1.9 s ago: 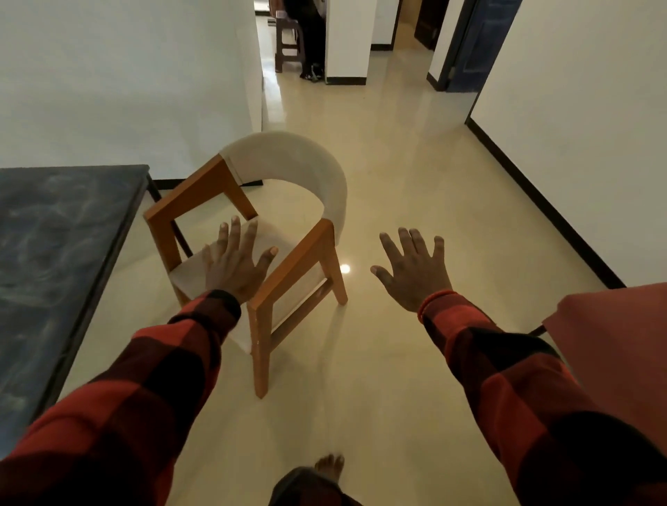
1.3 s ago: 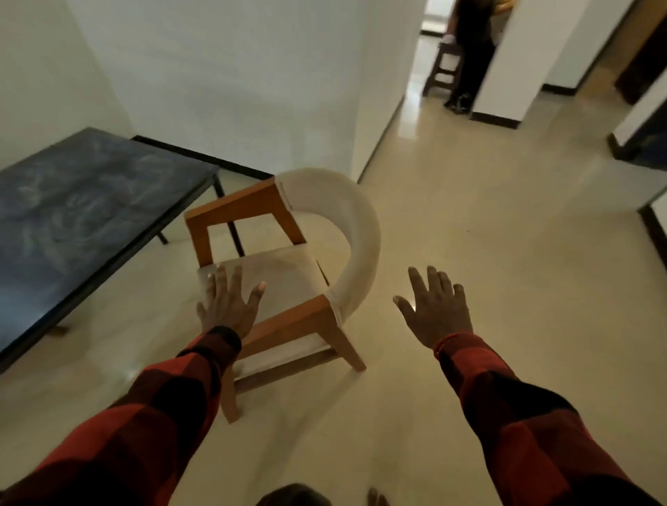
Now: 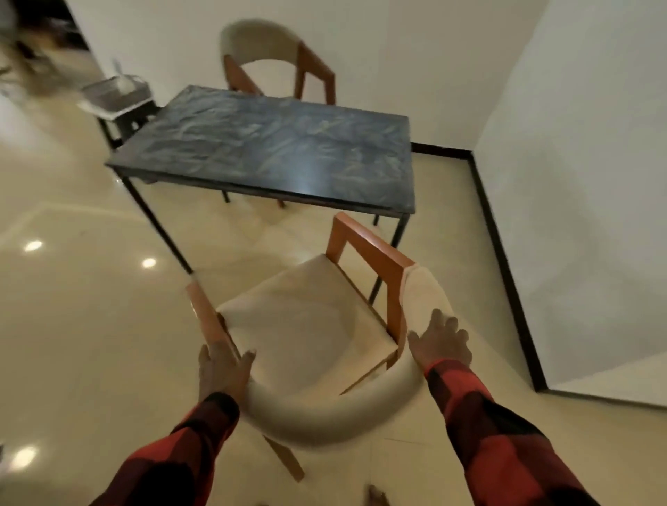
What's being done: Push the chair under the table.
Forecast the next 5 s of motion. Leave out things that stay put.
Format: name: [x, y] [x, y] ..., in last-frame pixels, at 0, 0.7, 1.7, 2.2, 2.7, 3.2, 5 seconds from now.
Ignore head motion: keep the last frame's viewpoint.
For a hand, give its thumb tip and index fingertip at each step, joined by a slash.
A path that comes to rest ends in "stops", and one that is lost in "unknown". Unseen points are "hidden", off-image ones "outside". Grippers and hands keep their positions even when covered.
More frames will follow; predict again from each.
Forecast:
wooden armchair with beige upholstery: [313, 339] [314, 341] [302, 337] [277, 324] [278, 323] [266, 320] [251, 293]
left hand: [253, 346]/[220, 327] [308, 398]/[255, 420] [252, 389]/[224, 395] [188, 353]/[145, 354] [220, 374]/[164, 385] [177, 362]/[138, 361] [128, 277]/[111, 279]
right hand: [412, 332]/[437, 315] [418, 314]/[446, 294] [401, 313]/[412, 302] [352, 319]/[375, 315] [352, 316]/[375, 311] [330, 330]/[357, 314] unknown

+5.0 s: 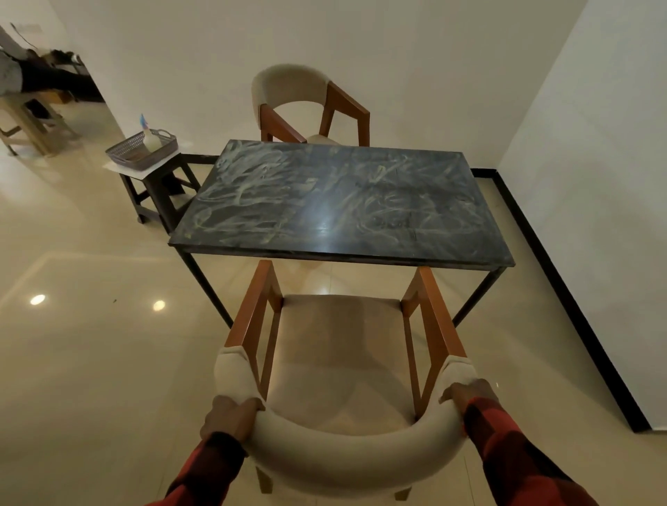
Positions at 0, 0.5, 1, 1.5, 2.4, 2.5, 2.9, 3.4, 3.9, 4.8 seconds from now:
wooden armchair with beige upholstery: [342, 370] [340, 365] [340, 355] [337, 350] [332, 343] [331, 341] [319, 333] stops
left hand: [261, 406]/[236, 407] [258, 389]/[233, 391] [268, 384]/[229, 389] [285, 407]/[224, 398] [362, 431]/[319, 399] [385, 465]/[360, 413] [365, 461]/[362, 409] [457, 444]/[444, 389] [654, 375]/[634, 328] [601, 197]/[581, 185]

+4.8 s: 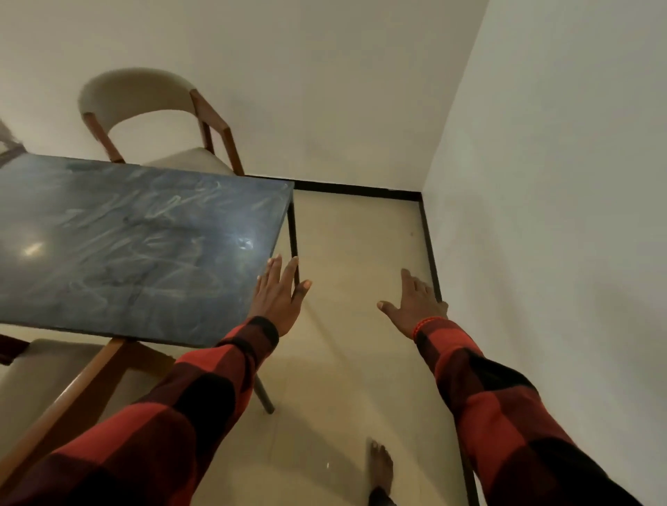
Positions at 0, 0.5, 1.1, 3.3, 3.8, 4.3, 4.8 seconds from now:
left hand: [303, 280]/[293, 258] [311, 214]/[292, 201] [312, 153]/[296, 149] [216, 108]/[222, 126] unknown
right hand: [381, 299]/[406, 267] [369, 203]/[370, 185] [353, 146]/[352, 136] [202, 82]/[189, 79] [167, 90]/[152, 87] [143, 82]/[129, 82] [140, 77]/[124, 78]

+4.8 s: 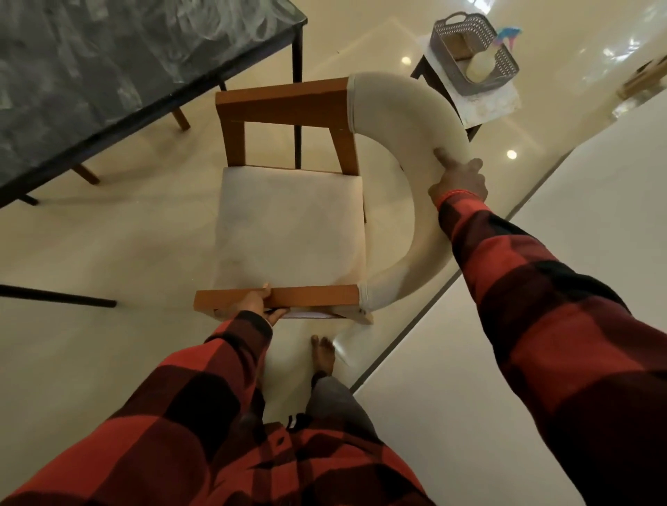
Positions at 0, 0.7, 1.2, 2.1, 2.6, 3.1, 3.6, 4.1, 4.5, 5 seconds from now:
wooden armchair with beige upholstery: [323, 209] [311, 218] [266, 223] [277, 229] [278, 225] [301, 218] [290, 218] [249, 232] [219, 234] [218, 236]
left hand: [273, 286]/[264, 294] [253, 294]/[251, 289] [191, 278]/[189, 275] [263, 291]/[222, 306] [302, 281]/[249, 311] [299, 291]/[263, 305] [277, 304]/[242, 307] [201, 315]/[197, 305] [147, 314]/[141, 306] [181, 302]/[128, 344]
right hand: [444, 189]/[438, 153] [433, 204]/[429, 167] [385, 215]/[392, 182] [380, 168]/[370, 145] [369, 151]/[360, 131] [371, 141]/[359, 129] [362, 156]/[352, 140] [335, 177]/[333, 163] [307, 190]/[313, 176] [300, 196]/[332, 159]

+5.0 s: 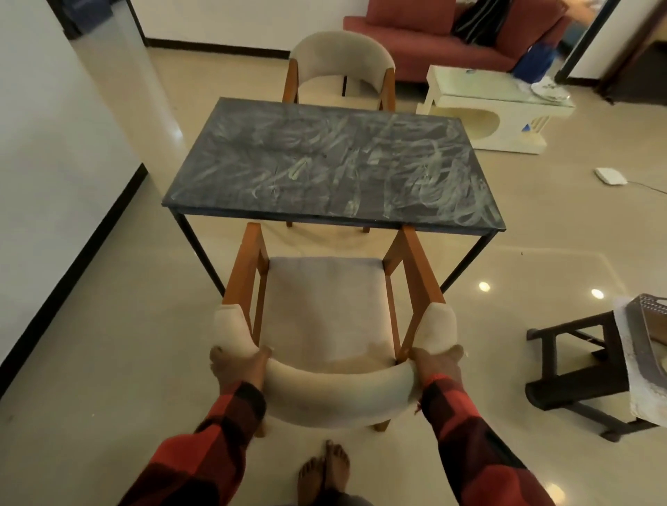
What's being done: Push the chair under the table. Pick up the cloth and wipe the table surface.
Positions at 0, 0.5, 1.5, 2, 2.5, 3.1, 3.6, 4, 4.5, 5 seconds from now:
wooden armchair with beige upholstery: [328, 323] [326, 318] [323, 317] [323, 315] [327, 290] stops
left hand: [272, 349]/[224, 345] [271, 359]/[228, 351] [264, 347]/[218, 343] [263, 340]/[219, 338] [270, 330]/[230, 301] [275, 308]/[250, 269] [140, 295]/[112, 270] outside outside [36, 102]/[25, 87]
right hand: [406, 349]/[453, 341] [406, 346]/[440, 345] [392, 345]/[438, 339] [398, 338]/[439, 333] [385, 328]/[416, 301] [334, 304]/[353, 270] [201, 281]/[220, 251] [89, 243]/[114, 217] [68, 163]/[95, 146] [87, 102]/[109, 90]

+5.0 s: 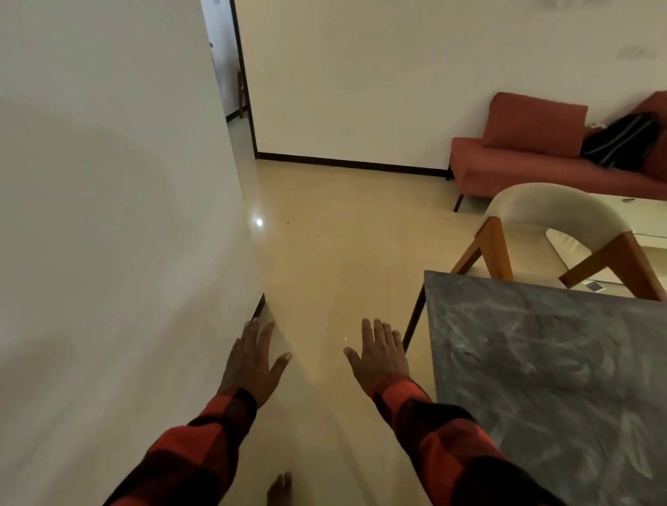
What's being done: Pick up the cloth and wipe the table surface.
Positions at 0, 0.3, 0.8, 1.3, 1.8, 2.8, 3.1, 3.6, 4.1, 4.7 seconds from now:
left hand: [286, 350]/[268, 320] [288, 280]/[279, 260] [318, 218]/[313, 205] [355, 179]/[353, 169] [408, 154]/[408, 148] [548, 152]/[555, 147] [605, 153]/[617, 148] outside outside outside
right hand: [348, 344]/[368, 316] [339, 279]/[359, 264] [358, 228]/[374, 223] [390, 190]/[404, 186] [439, 159]/[454, 160] [566, 165]/[582, 170] [626, 165]/[643, 170] outside outside outside

